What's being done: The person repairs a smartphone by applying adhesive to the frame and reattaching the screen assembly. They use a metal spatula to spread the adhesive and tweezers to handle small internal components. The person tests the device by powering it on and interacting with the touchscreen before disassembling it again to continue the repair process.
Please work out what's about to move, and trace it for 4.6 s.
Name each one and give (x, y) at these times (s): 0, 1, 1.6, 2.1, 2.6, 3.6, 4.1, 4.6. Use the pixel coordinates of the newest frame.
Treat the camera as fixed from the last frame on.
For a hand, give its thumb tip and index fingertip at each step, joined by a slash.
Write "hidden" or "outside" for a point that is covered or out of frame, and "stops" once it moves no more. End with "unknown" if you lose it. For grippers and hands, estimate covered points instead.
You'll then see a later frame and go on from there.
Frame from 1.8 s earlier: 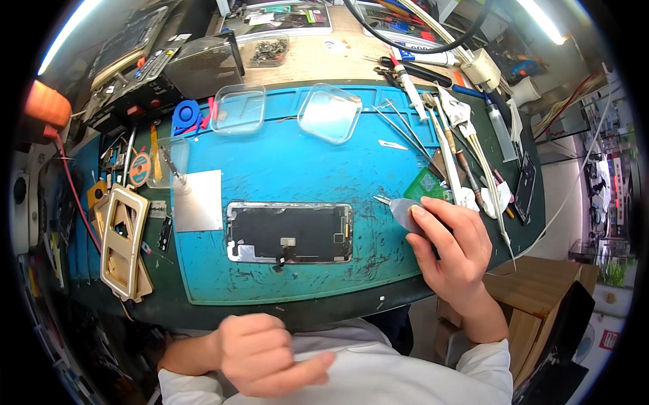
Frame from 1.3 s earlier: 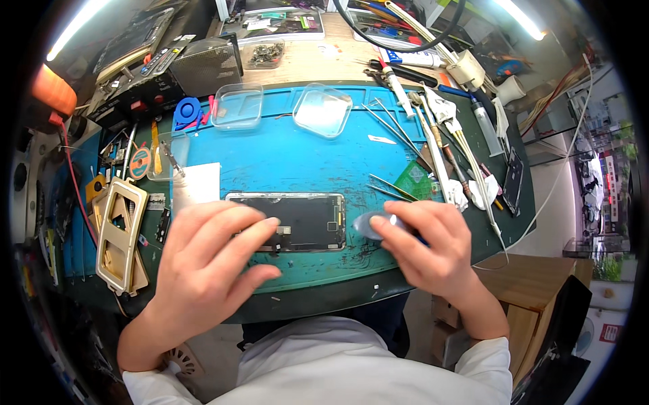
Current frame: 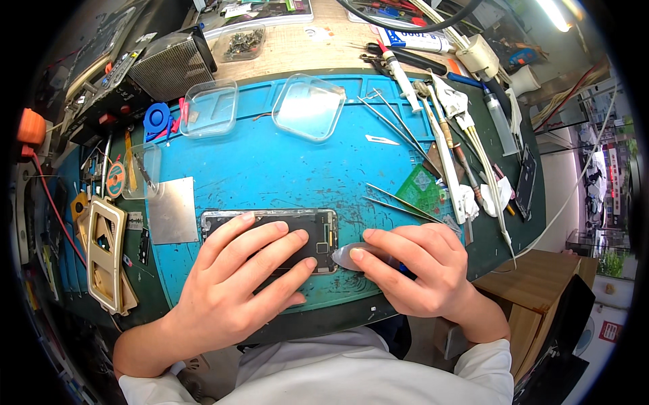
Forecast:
metal spatula with blue handle: (379, 258) (378, 258) (371, 260) (378, 257) (381, 243) hidden hidden (382, 234)
left hand: (295, 301)/(306, 266) (293, 304)/(304, 267) (282, 295)/(297, 269) (231, 304)/(226, 293) outside outside outside unknown
right hand: (381, 268)/(365, 250) (379, 268)/(360, 253) (377, 271)/(365, 253) (384, 263)/(369, 249) (387, 250)/(379, 241) unknown

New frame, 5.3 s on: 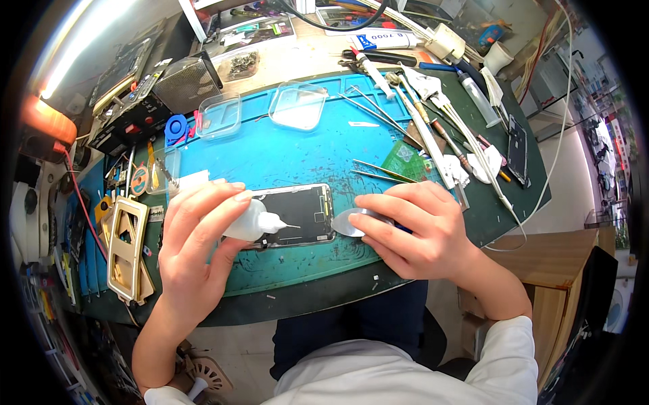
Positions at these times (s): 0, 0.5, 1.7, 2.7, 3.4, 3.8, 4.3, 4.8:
black smartphone screen assembly: (284, 216) (284, 216) (284, 216) (273, 220) (274, 224) (272, 222) stops
metal spatula with blue handle: (373, 222) (367, 225) (367, 225) (365, 226) (366, 226) (363, 230) stops
translucent needle-tip squeeze bottle: (246, 220) (265, 214) (282, 215) (254, 159) stops
left hand: (245, 236)/(247, 197) (253, 235)/(279, 194) (265, 235)/(294, 202) (282, 282)/(256, 222) (285, 281)/(261, 231) (283, 279)/(259, 225) (278, 274)/(256, 225) (277, 273)/(254, 225)

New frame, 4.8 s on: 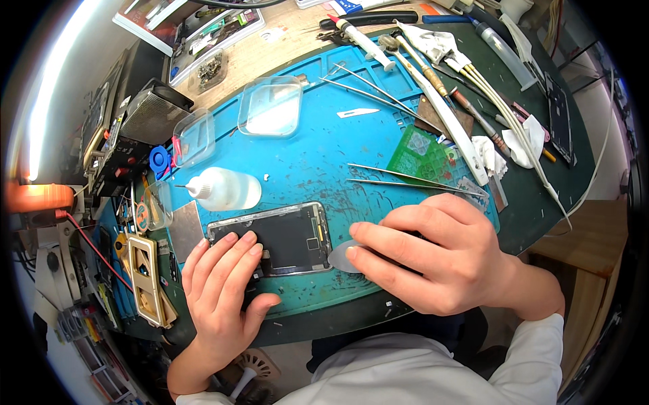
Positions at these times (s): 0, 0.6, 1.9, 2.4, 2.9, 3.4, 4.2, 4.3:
metal spatula with blue handle: (373, 254) (373, 257) (459, 151) stops
straight metal tweezers: (414, 181) (414, 181) (356, 261) (357, 259) (358, 259) stops

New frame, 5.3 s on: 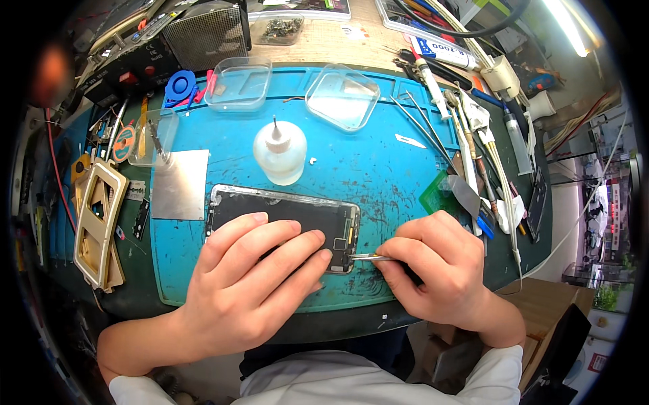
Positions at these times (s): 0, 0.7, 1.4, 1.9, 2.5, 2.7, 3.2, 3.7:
metal spatula with blue handle: (471, 202) (475, 178) (482, 188) stops
straight metal tweezers: (385, 258) (468, 175) (366, 257) (359, 259) (353, 260) stops
left hand: (306, 285)/(318, 256) (298, 285)/(316, 256) (298, 283)/(309, 256) (289, 283)/(304, 256) (283, 283)/(301, 256) stops
right hand: (386, 259)/(390, 251) (474, 190)/(476, 168) (380, 264)/(391, 256) (382, 266)/(386, 252) (380, 268)/(383, 254) stops

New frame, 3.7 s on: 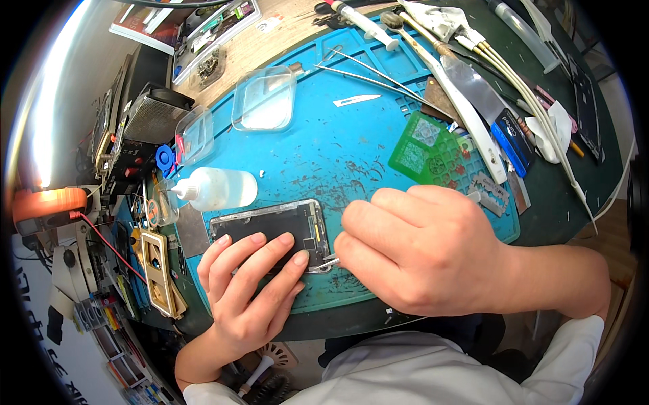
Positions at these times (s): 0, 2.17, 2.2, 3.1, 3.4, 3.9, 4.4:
translucent needle-tip squeeze bottle: (218, 188) (218, 188) (218, 188) (218, 188) (218, 188) (218, 188) (323, 172)
straight metal tweezers: (337, 260) (371, 297) (371, 297) (369, 303) (370, 302) hidden hidden
right hand: (373, 258)/(369, 245) (368, 267)/(336, 242) (368, 266)/(337, 242) (369, 271)/(342, 243) (372, 262)/(345, 232) (329, 186)/(299, 129) (348, 181)/(287, 154)

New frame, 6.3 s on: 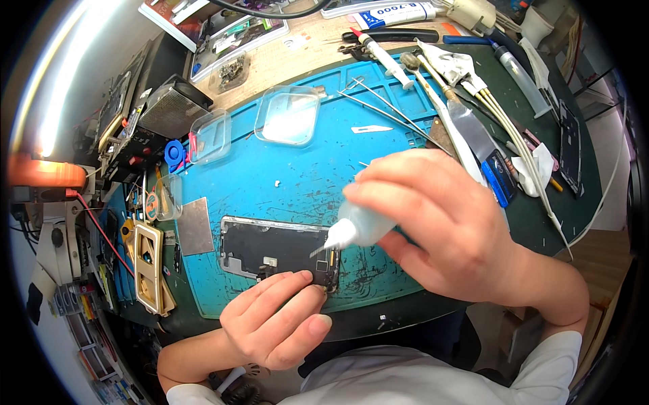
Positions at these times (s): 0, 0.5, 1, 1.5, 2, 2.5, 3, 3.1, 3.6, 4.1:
black smartphone screen assembly: (279, 250) (273, 253) (278, 255) (283, 254) (278, 254) (279, 258) (276, 253) (271, 255) (284, 269) (289, 264)
metal spatula with blue handle: (484, 150) (484, 150) (484, 150) (484, 150) (484, 150) (484, 150) (484, 150) (484, 150) (483, 152) (484, 131)
translucent needle-tip squeeze bottle: (363, 223) (264, 164) (257, 180) (257, 180) (257, 180) (257, 180) (269, 166) (281, 162) (273, 171) (273, 171)
left hand: (315, 291)/(324, 305) (320, 292)/(327, 281) (319, 296)/(325, 286) (322, 291)/(326, 307) (314, 320)/(327, 332) (261, 283)/(264, 227) (261, 261)/(283, 222) (258, 259)/(281, 223) (270, 274)/(315, 279) (222, 270)/(225, 260)
right hand: (390, 230)/(360, 195) (275, 185)/(265, 141) (362, 265)/(336, 256) (357, 282)/(352, 269) (351, 289)/(348, 279) (394, 219)/(365, 199) (279, 176)/(257, 123) (297, 167)/(268, 108) (488, 129)/(481, 109) (485, 141)/(485, 108)

